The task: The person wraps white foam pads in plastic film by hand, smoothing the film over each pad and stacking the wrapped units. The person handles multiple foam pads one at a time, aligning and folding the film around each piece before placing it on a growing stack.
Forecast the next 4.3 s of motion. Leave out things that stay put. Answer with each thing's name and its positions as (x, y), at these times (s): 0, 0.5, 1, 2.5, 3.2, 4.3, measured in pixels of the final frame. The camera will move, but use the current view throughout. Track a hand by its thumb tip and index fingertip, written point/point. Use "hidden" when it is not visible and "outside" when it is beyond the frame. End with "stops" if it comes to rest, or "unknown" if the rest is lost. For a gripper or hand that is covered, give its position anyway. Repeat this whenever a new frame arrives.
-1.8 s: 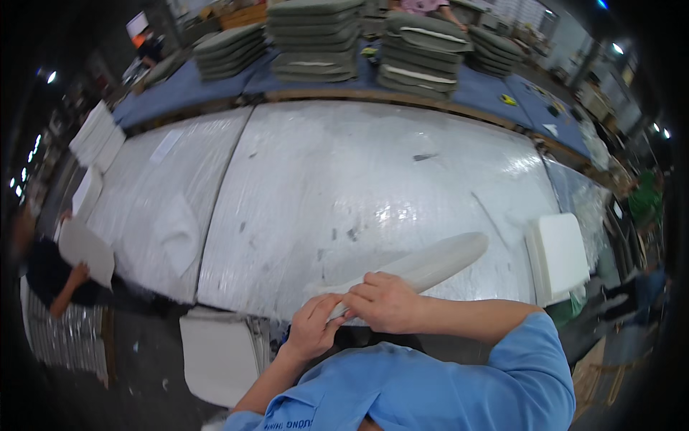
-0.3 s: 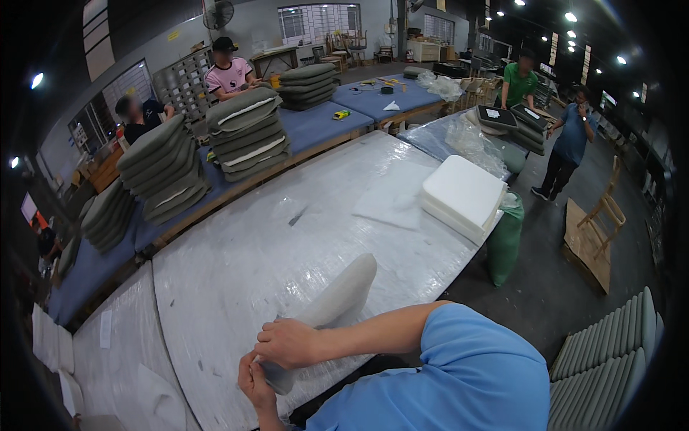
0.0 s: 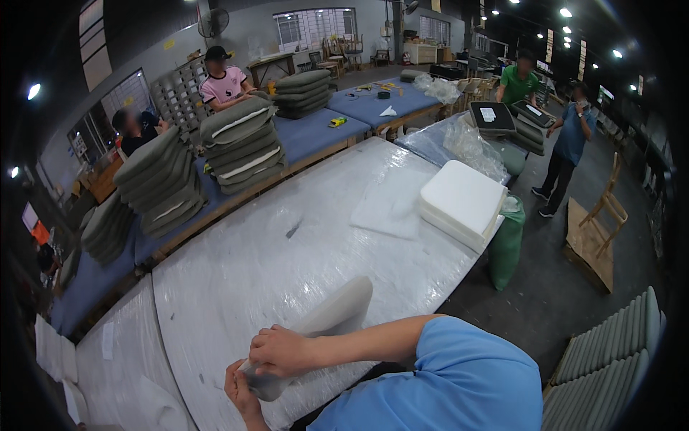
light gray fabric-covered foam cushion: (321, 321) (294, 326) (303, 332) (282, 350) (273, 350) (273, 345)
left hand: (237, 369)/(244, 363) (218, 350)/(224, 344) (227, 368)/(230, 358) (209, 323)/(219, 316) (212, 324)/(213, 320) (194, 308)/(213, 310)
right hand: (258, 372)/(260, 362) (461, 286)/(402, 290) (410, 235)/(371, 260) (249, 305)/(242, 299) (212, 301)/(219, 304) (204, 274)/(217, 293)

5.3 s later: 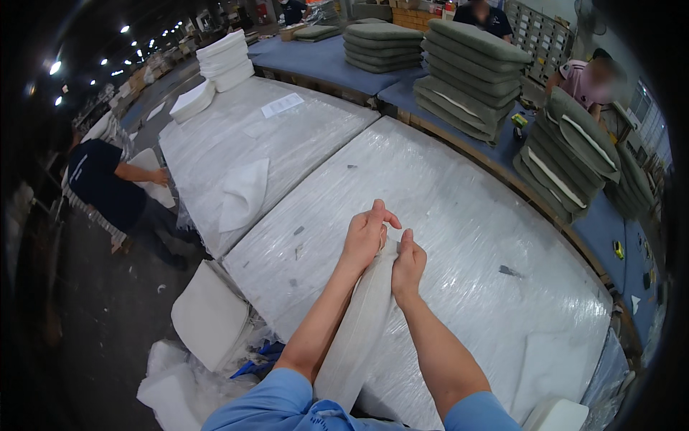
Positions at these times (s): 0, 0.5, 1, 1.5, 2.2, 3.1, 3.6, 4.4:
light gray fabric-covered foam cushion: (361, 323) (366, 322) (371, 330) (343, 348) (351, 335) (360, 333) (360, 325) (377, 336)
left hand: (378, 199)/(396, 229) (393, 195)/(406, 226) (389, 245)/(376, 229) (380, 293)/(371, 270) (376, 255)/(386, 252) (397, 248)/(400, 250) (389, 223)/(402, 245) (411, 234)/(421, 254)
right hand: (410, 232)/(401, 261) (411, 235)/(404, 260) (427, 243)/(415, 264) (395, 244)/(386, 264) (397, 241)/(388, 257) (418, 222)/(416, 251) (422, 222)/(423, 243) (443, 229)/(438, 258)

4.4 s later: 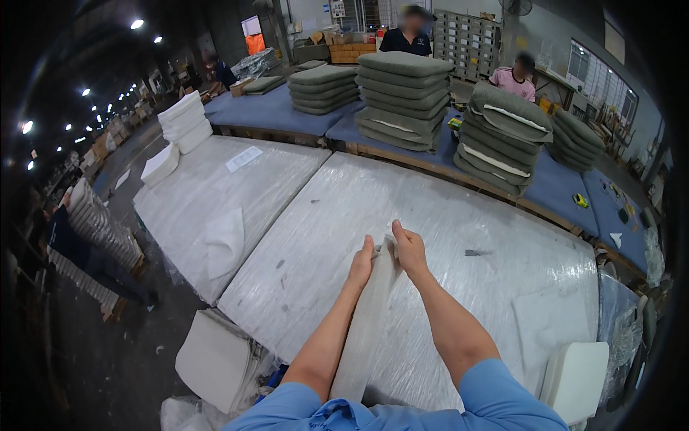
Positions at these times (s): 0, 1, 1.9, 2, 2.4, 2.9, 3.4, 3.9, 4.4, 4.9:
light gray fabric-covered foam cushion: (364, 325) (385, 345) (377, 316) (377, 315) (373, 311) (375, 310) (373, 313) (372, 311) (362, 307) (370, 312)
left hand: (367, 234)/(382, 251) (396, 238)/(402, 267) (368, 244)/(375, 242) (368, 246)/(375, 244) (367, 251)/(368, 251) (367, 246)/(369, 243) (368, 243)/(372, 255) (372, 230)/(374, 243) (364, 226)/(370, 238) (362, 222)/(373, 238)
right hand: (391, 223)/(395, 247) (412, 226)/(416, 242) (373, 219)/(385, 239) (373, 218)/(385, 238) (382, 216)/(387, 238) (394, 213)/(397, 234) (394, 213)/(397, 234) (391, 210)/(393, 232) (374, 210)/(377, 225) (371, 216)/(377, 232)

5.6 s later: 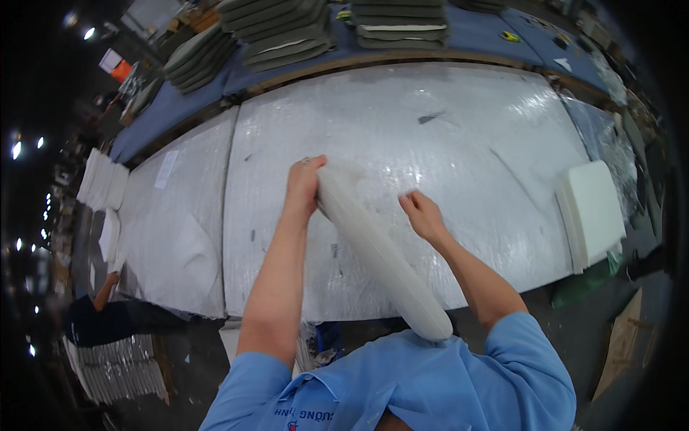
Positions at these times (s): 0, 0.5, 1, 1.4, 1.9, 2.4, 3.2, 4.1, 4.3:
light gray fabric-covered foam cushion: (380, 253) (382, 246) (389, 257) (386, 252) (394, 241) (401, 226) (333, 206) (409, 259) (406, 257)
left hand: (323, 155)/(326, 161) (328, 148)/(330, 154) (328, 153)/(333, 161) (329, 154)/(336, 159) (324, 147)/(337, 154) (365, 294)/(353, 277) (353, 300)/(321, 277) (335, 315)/(333, 280) (332, 312)/(326, 275)
right hand: (401, 197)/(405, 204) (463, 304)/(457, 274) (353, 227)/(361, 169) (328, 205)/(338, 154) (436, 322)/(444, 290) (417, 313)/(424, 291) (337, 292)/(348, 239) (478, 260)/(450, 251) (476, 264)/(450, 254)

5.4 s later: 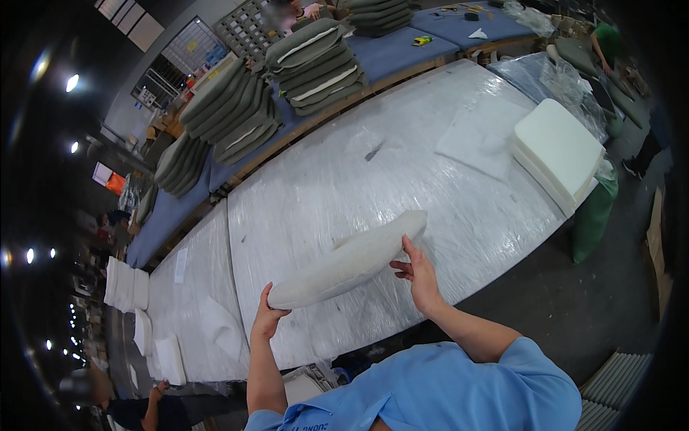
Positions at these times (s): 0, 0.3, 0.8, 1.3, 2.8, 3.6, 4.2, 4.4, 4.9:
light gray fabric-covered foam cushion: (348, 266) (352, 267) (354, 269) (357, 279) (356, 272) (392, 291) (401, 290) (400, 283) (410, 247)
left hand: (291, 312)/(273, 281) (292, 310)/(275, 276) (296, 311)/(278, 277) (301, 311)/(285, 283) (423, 258)/(417, 239) (307, 338)/(310, 317) (340, 348)/(346, 321) (355, 343)/(361, 316) (383, 294)/(364, 259)
right hand: (419, 248)/(407, 237) (422, 260)/(415, 247) (419, 270)/(422, 250) (444, 258)/(434, 247) (450, 218)/(445, 232) (506, 218)/(487, 226) (512, 222)/(494, 227) (507, 229)/(490, 237) (485, 264)/(474, 275)

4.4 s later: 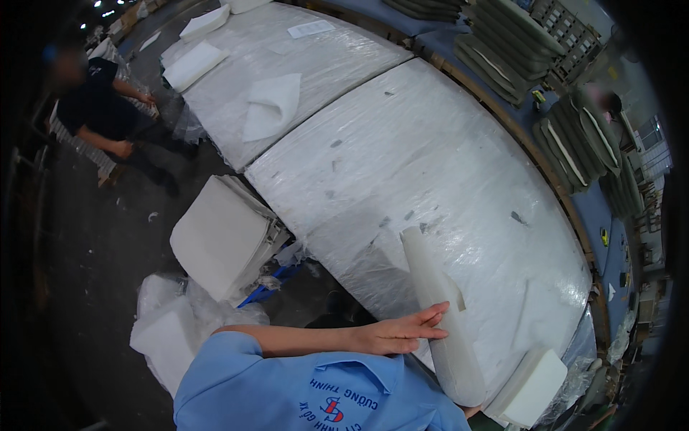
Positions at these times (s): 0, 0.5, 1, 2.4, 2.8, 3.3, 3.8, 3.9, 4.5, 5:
light gray fabric-covered foam cushion: (444, 318) (480, 317) (474, 315) (492, 283) (498, 257) (496, 257) (486, 246) (481, 245) (482, 243) (487, 254)
left hand: (418, 345)/(447, 336) (475, 348)/(497, 314) (475, 325)/(485, 288) (487, 340)/(499, 285) (470, 319)/(477, 272) (470, 319)/(475, 273) (497, 259)/(500, 216) (505, 239)/(503, 202) (534, 166)/(530, 174) (554, 180)/(547, 177)
right hand: (490, 379)/(479, 366) (460, 371)/(444, 361) (446, 370)/(430, 361) (460, 325)/(446, 305) (496, 286)/(483, 262) (493, 284)/(479, 264) (482, 280)/(474, 261) (485, 275)/(476, 260) (547, 189)/(531, 179) (547, 200)/(539, 191)

